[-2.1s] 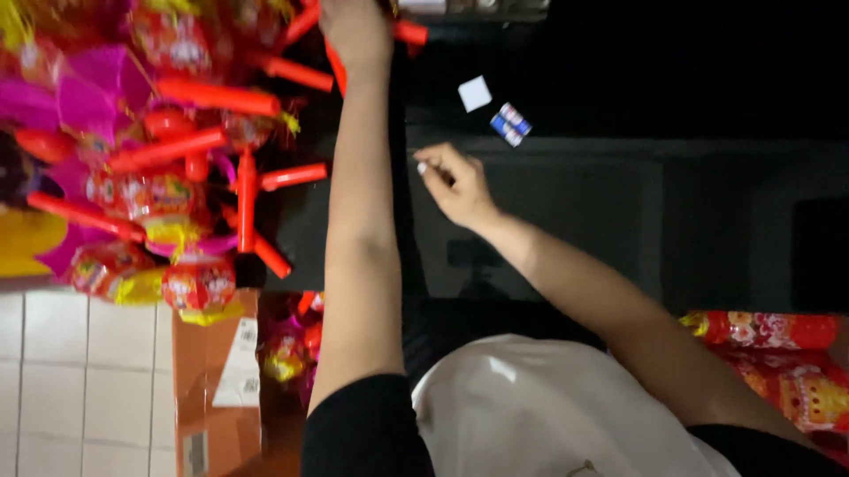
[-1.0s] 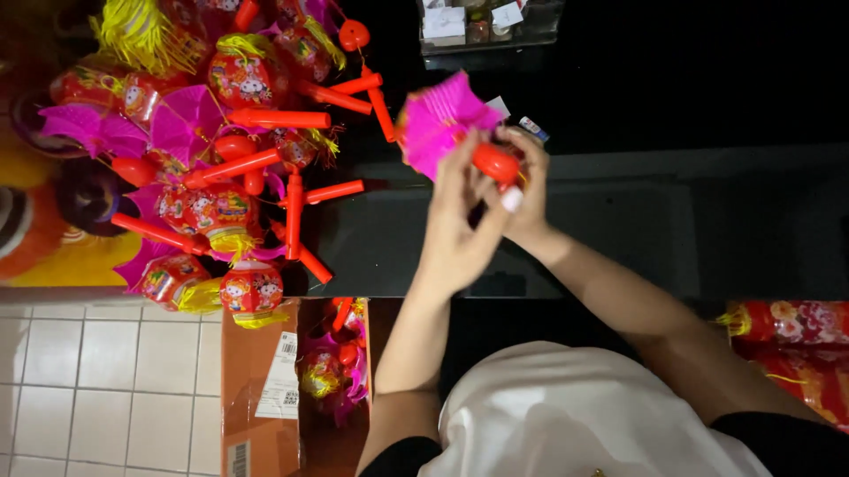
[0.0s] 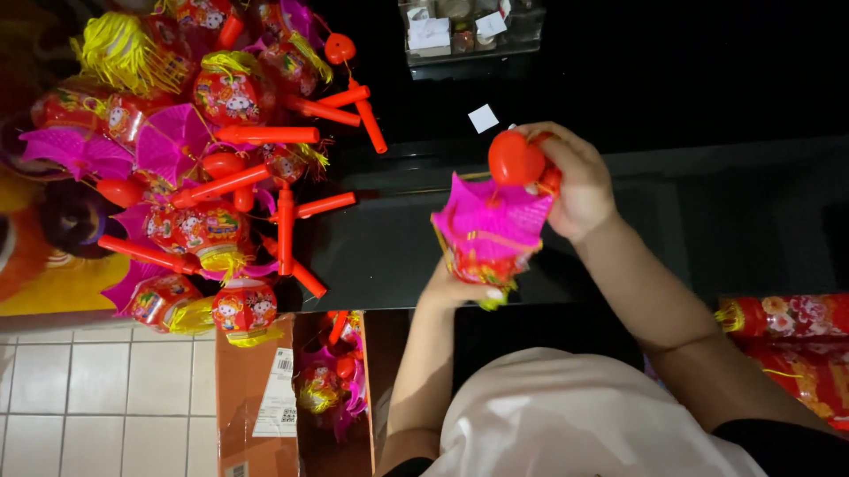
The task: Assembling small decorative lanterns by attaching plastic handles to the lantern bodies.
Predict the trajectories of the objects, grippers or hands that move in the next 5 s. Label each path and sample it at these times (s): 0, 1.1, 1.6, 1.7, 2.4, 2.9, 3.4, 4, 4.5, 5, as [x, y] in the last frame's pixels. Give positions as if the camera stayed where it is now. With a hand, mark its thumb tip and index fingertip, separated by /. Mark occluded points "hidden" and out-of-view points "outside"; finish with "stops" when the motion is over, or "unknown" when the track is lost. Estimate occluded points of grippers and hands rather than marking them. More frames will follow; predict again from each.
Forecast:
red lantern with magenta roof and yellow tassel: [487, 245] [397, 182] [408, 189] [413, 189] [452, 200] stops
red plastic handle tube: [548, 178] [524, 171] [529, 153] [524, 154] [527, 168] stops
left hand: [502, 299]/[493, 239] [363, 195]/[391, 168] [382, 195]/[401, 170] [390, 197]/[406, 171] [444, 228]/[440, 174] [450, 212]/[446, 175] [447, 206]/[447, 176] [439, 205]/[439, 172] [439, 206]/[443, 171] [444, 207]/[450, 173]
right hand: [541, 138]/[528, 139] [530, 193]/[504, 178] [538, 158]/[527, 140] [533, 171]/[527, 145] [535, 165]/[515, 162] [532, 154]/[517, 166] [529, 155]/[513, 163] [532, 156]/[516, 166] stops

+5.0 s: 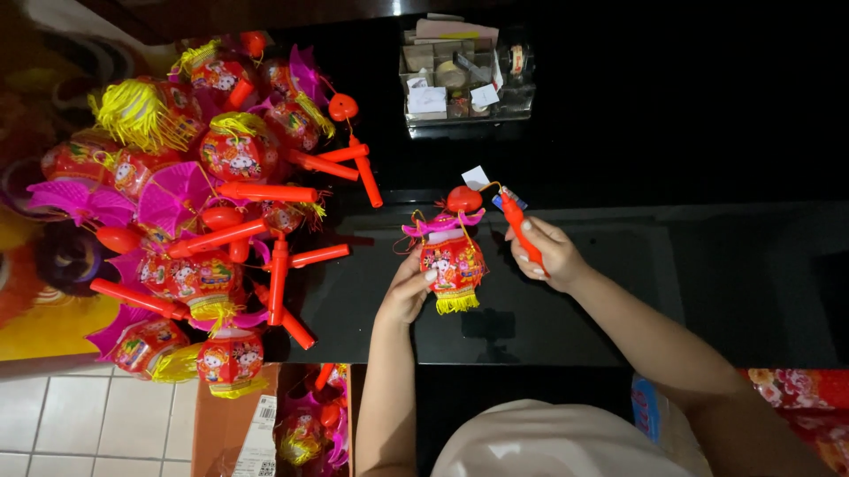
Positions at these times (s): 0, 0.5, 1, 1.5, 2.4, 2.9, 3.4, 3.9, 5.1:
red lantern with magenta roof and yellow tassel: [451, 262] [451, 261] [448, 261] [447, 261] [456, 263] [470, 268] [468, 280] [471, 289] [439, 262]
red plastic handle tube: [523, 233] [524, 234] [520, 235] [520, 233] [517, 250] [523, 250] [503, 249] [508, 264] [530, 264]
left hand: [438, 272]/[445, 236] [438, 268]/[446, 233] [435, 269]/[442, 233] [432, 270]/[440, 233] [449, 282]/[454, 242] [481, 306]/[458, 255] [470, 305]/[460, 261] [466, 289]/[452, 254] [400, 243]/[466, 246]
right hand: [524, 222]/[512, 237] [522, 222]/[510, 235] [519, 222]/[508, 236] [520, 222]/[508, 235] [515, 231]/[503, 236] [504, 266]/[505, 259] [522, 285]/[513, 266] [506, 289]/[513, 256] [539, 227]/[512, 240]

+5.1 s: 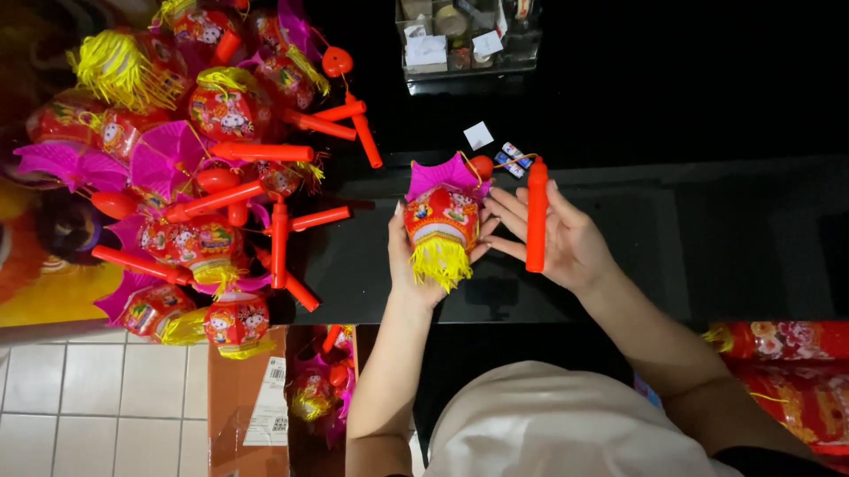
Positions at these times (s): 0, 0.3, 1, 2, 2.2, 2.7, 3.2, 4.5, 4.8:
red lantern with magenta roof and yellow tassel: [442, 220] [436, 233] [377, 208] stops
red plastic handle tube: [536, 219] [534, 206] [517, 208] [509, 181] [512, 176] stops
left hand: [400, 200]/[469, 202] [454, 234]/[436, 210] [514, 185]/[507, 175] [474, 168]/[480, 151] [476, 165]/[482, 148] stops
right hand: [546, 179]/[517, 194] [539, 178]/[500, 193] [513, 196]/[503, 207] [522, 188]/[525, 203] [522, 186]/[533, 176] [531, 179]/[534, 178] [526, 180]/[532, 172] [525, 183]/[520, 183] [519, 182]/[528, 163]

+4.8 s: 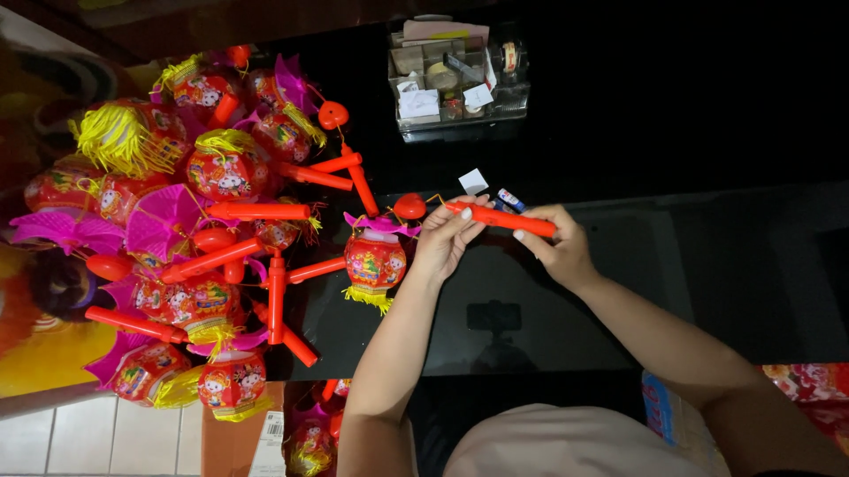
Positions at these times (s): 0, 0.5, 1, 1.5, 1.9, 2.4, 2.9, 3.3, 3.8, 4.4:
red plastic handle tube: [511, 221] [512, 223] [518, 203] [471, 218] [468, 221] [470, 227] [479, 237] stops
blue and white battery: [511, 200] [511, 200] [511, 200] [511, 200] [505, 189] [498, 174] [502, 184] [511, 185] [509, 201] [507, 196]
blue and white battery: [503, 208] [503, 208] [503, 208] [503, 208] [505, 204] [508, 200] [515, 200] [518, 194] [521, 187] [525, 178]
left hand: [471, 211]/[475, 196] [470, 210]/[474, 195] [463, 201]/[471, 203] [466, 206]/[447, 207] [465, 211]/[447, 212] [471, 214]/[453, 214] [483, 224]/[463, 220] [488, 228]/[468, 223] [494, 234]/[469, 228] [495, 234]/[470, 227]
right hand: [516, 231]/[525, 212] [516, 233]/[520, 219] [547, 214]/[534, 205] [502, 217]/[512, 182] [477, 210]/[481, 192] [500, 177]/[496, 192] [498, 179]/[491, 161] [507, 176]/[503, 169] [507, 193]/[505, 187] [504, 186]/[504, 167]

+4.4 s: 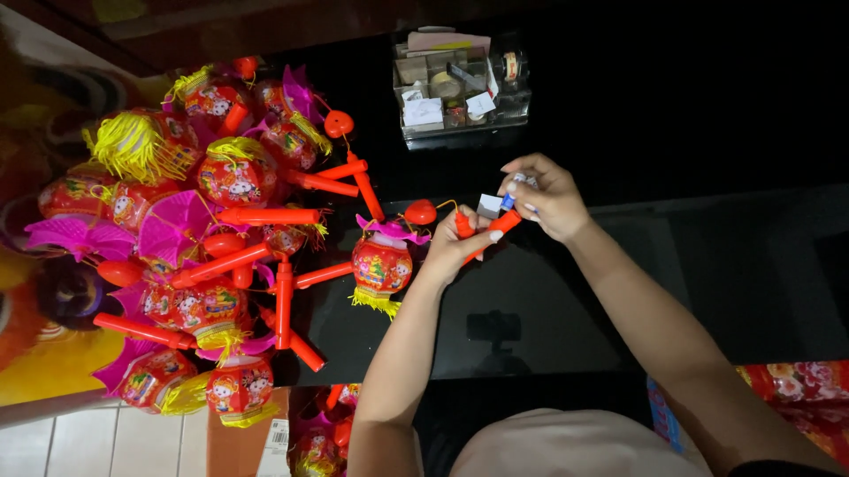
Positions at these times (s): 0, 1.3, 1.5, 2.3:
red plastic handle tube: [488, 237] [483, 232] [481, 232] [476, 225]
left hand: [500, 234]/[475, 229] [492, 228]/[468, 225] [491, 227]/[468, 224] [481, 221]/[464, 220]

